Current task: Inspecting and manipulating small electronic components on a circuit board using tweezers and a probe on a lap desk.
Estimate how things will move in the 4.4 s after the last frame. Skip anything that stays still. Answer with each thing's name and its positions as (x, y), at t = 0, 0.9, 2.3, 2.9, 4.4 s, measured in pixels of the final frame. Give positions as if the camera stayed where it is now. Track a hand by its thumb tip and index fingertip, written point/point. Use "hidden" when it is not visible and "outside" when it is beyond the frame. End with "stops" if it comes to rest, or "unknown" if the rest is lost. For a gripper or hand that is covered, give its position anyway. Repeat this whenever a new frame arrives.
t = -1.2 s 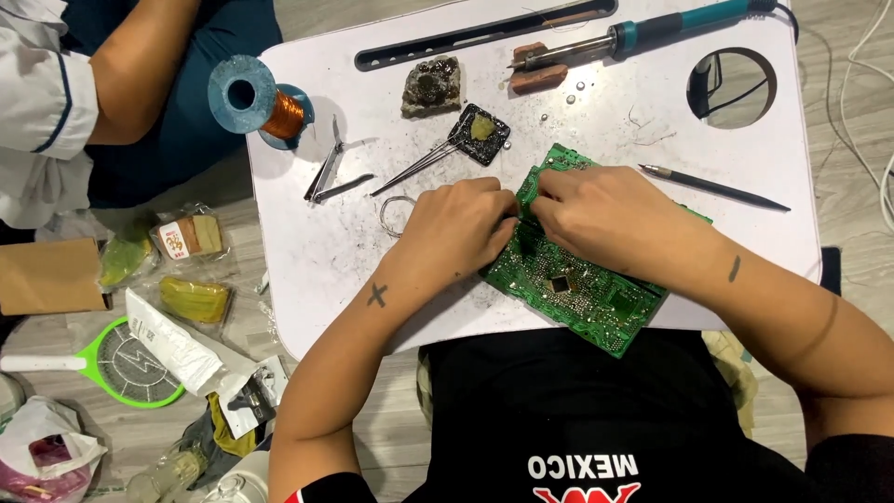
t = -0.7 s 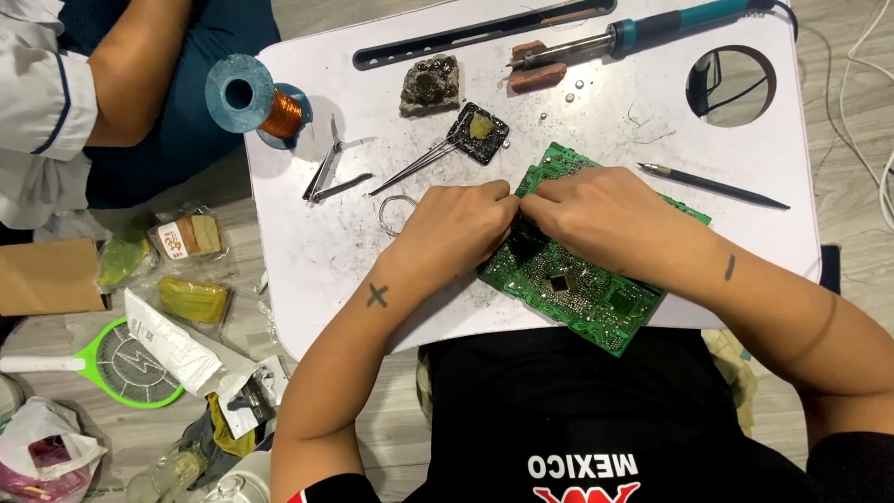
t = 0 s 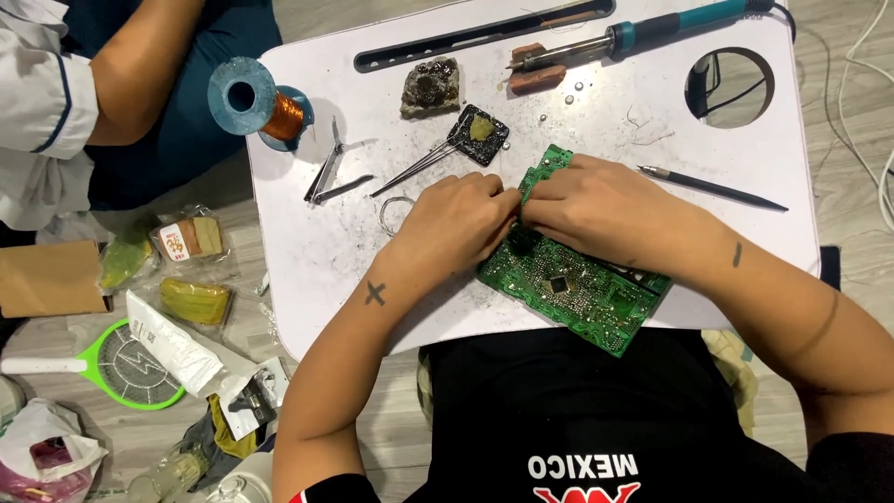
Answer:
left hand: (504, 214)/(500, 206) (413, 221)/(421, 214) (477, 226)/(482, 218) (496, 225)/(487, 228) (494, 227)/(504, 220)
right hand: (540, 223)/(537, 216) (581, 203)/(560, 196) (570, 206)/(555, 196) (580, 220)/(587, 218) (538, 216)/(545, 200)

